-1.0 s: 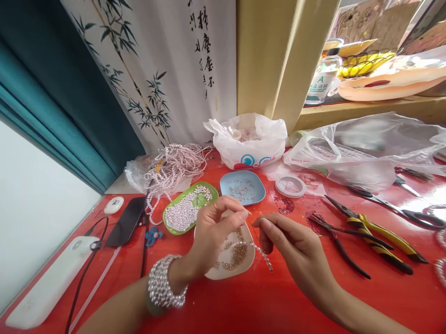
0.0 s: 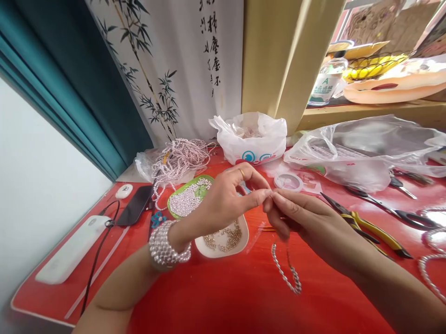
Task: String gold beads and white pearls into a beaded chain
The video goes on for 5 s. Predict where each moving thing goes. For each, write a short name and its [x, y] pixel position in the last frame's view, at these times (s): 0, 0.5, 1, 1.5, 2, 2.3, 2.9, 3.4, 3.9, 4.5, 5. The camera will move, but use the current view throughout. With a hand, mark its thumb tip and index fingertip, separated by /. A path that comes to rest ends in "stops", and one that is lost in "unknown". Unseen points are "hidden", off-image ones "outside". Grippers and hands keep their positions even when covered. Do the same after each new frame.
pearl and gold bead strand: [286, 276] [284, 229] [284, 208] [280, 210] [279, 213] [279, 212] [263, 211] [259, 227] [262, 222] [266, 249] [260, 250]
left hand: [270, 193]/[266, 196] [234, 204]/[235, 206] [228, 215]/[230, 218] [240, 215]/[242, 215] [243, 218]/[243, 218] [243, 220]/[243, 219] [244, 219]/[242, 219] [252, 213]/[247, 213] [279, 216]/[278, 216] [273, 229]/[279, 225] [266, 230]/[265, 225]
right hand: [271, 195]/[269, 217] [255, 202]/[255, 210] [253, 208]/[253, 216] [249, 217]/[248, 225] [250, 222]/[248, 230] [250, 221]/[248, 229] [243, 217]/[243, 221] [248, 212]/[240, 207] [277, 183]/[282, 196] [278, 185]/[285, 197] [286, 177]/[293, 188]

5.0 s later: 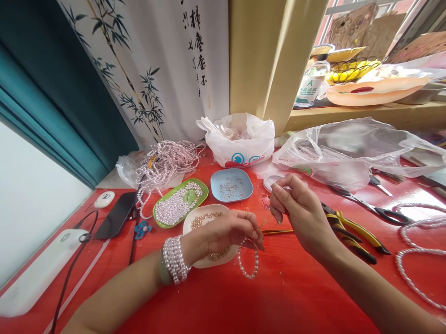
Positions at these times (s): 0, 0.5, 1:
left hand: [255, 238]/[254, 233] [253, 254]/[254, 246] [257, 232]/[253, 230]
right hand: [273, 183]/[281, 194] [274, 183]/[281, 193] [258, 191]/[255, 190]

